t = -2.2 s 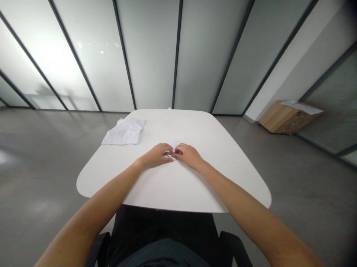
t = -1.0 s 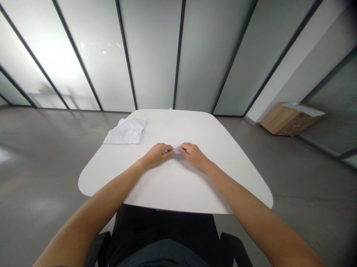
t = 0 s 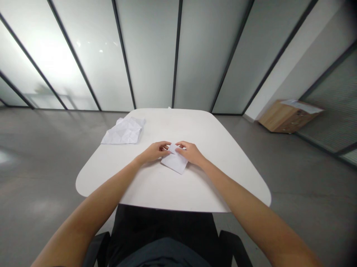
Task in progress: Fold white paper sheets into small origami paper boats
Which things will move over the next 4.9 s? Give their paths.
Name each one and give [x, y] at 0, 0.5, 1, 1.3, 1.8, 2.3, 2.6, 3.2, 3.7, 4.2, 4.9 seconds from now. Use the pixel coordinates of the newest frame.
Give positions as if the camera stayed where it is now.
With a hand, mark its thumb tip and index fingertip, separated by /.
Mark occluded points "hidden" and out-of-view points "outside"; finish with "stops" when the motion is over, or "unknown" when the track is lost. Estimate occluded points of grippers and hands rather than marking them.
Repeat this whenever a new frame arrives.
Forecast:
left hand: [170, 153]/[172, 146] [169, 152]/[171, 148] [169, 152]/[169, 150] [170, 152]/[171, 152] [170, 152]/[175, 151] [171, 154]/[177, 153] [170, 153]/[175, 153] [169, 153]/[172, 154] [170, 152]/[172, 151] [167, 154]/[173, 146] [166, 155]/[170, 146]
right hand: [176, 149]/[174, 146] [175, 152]/[173, 149] [172, 154]/[173, 150] [175, 152]/[174, 152] [178, 148]/[177, 151] [178, 148]/[177, 151] [176, 148]/[175, 151] [179, 153]/[173, 153] [176, 151]/[171, 148] [172, 157]/[172, 145] [177, 159]/[177, 145]

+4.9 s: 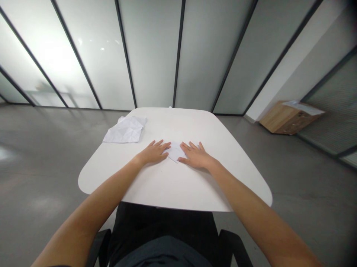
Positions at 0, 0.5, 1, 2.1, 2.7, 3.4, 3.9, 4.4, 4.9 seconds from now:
left hand: [168, 154]/[171, 145] [169, 149]/[172, 145] [169, 149]/[173, 144] [165, 153]/[170, 147] [168, 149]/[171, 147] [165, 147]/[168, 148] [163, 149]/[166, 147] stops
right hand: [178, 159]/[179, 145] [181, 148]/[180, 148] [179, 148]/[175, 144] [176, 154]/[173, 145] [174, 159]/[173, 145] [182, 148]/[180, 145] stops

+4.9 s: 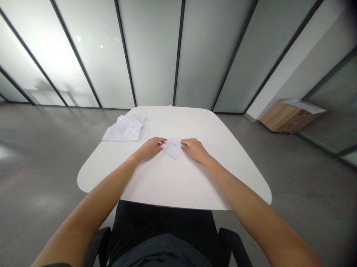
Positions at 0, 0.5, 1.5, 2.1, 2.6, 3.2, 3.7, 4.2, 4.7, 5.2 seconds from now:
left hand: [162, 148]/[167, 141] [162, 148]/[165, 145] [161, 148]/[165, 149] [171, 153]/[171, 148] [172, 152]/[175, 152] [172, 152]/[176, 152] [175, 156]/[174, 153] [174, 157]/[170, 152] [167, 151]/[168, 151] [164, 150]/[166, 149]
right hand: [182, 147]/[180, 143] [184, 147]/[184, 145] [188, 148]/[184, 149] [180, 150]/[183, 149] [184, 147]/[182, 145] [176, 149]/[176, 147] [176, 149]/[175, 149] [179, 148]/[181, 151] stops

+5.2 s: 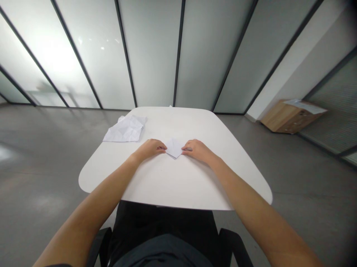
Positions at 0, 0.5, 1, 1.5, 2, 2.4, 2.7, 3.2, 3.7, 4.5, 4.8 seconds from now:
folded white paper: [175, 148] [174, 148] [175, 145] [175, 141] [176, 146] [175, 149] [175, 149] [175, 150] stops
left hand: [165, 151]/[166, 149] [166, 149]/[167, 150] [165, 146]/[168, 147] [165, 145]/[169, 141] [167, 145]/[169, 142] [164, 148]/[167, 146] [163, 148]/[167, 146] [162, 149]/[167, 147] [164, 149]/[168, 147] [163, 150]/[170, 149] [169, 154]/[171, 151]
right hand: [182, 152]/[181, 150] [181, 152]/[181, 150] [183, 147]/[182, 148] [184, 143]/[184, 144] [185, 142]/[183, 142] [185, 148]/[182, 147] [185, 149]/[183, 149] [187, 149]/[184, 150] [185, 149]/[183, 150] [186, 150]/[181, 151] [184, 150]/[181, 151]

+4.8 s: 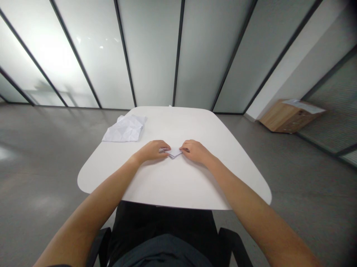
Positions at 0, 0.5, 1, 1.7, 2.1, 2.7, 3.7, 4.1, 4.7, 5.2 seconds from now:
folded white paper: [174, 152] [174, 152] [172, 153] [173, 152] [173, 152] [174, 152] [177, 149] [175, 143] [174, 147] [173, 146]
left hand: [168, 154]/[171, 151] [172, 156]/[170, 150] [174, 155]/[173, 152] [174, 158]/[169, 150] [174, 158]/[167, 150] [173, 158]/[168, 149] [171, 148]/[170, 149] [173, 148]/[170, 147] [177, 152]/[175, 139] [176, 152]/[174, 135]
right hand: [183, 150]/[180, 151] [177, 152]/[179, 150] [175, 155]/[174, 151] [176, 156]/[177, 152] [178, 154]/[179, 152] [180, 152]/[179, 151] [182, 142]/[181, 136] [178, 144]/[177, 140] [174, 147]/[172, 146] [175, 146]/[172, 142]

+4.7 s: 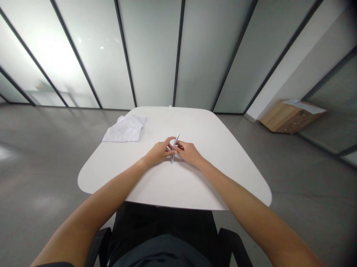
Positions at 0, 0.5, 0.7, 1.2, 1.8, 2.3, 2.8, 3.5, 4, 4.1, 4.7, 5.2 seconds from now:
folded white paper: [175, 148] [173, 147] [173, 147] [172, 147] [175, 147] [175, 149] [175, 148] [173, 145] [173, 144] [173, 144] [177, 152] [176, 156]
left hand: [177, 153]/[176, 139] [176, 153]/[174, 136] [174, 148]/[174, 136] [171, 146]/[172, 141] [171, 145]/[174, 141] [168, 147]/[175, 140] [166, 146]/[173, 140] [171, 138]/[173, 138] [175, 150]/[172, 138] [175, 152]/[172, 138] [173, 159]/[177, 144] [176, 148]/[175, 146]
right hand: [174, 147]/[172, 147] [176, 147]/[172, 142] [177, 146]/[172, 141] [178, 146]/[172, 142] [182, 146]/[175, 140] [181, 145]/[174, 140] [183, 146]/[175, 139] [180, 142]/[175, 140] [176, 147]/[174, 141] [176, 147]/[175, 141] [180, 143]/[180, 141] [177, 146]/[178, 142]

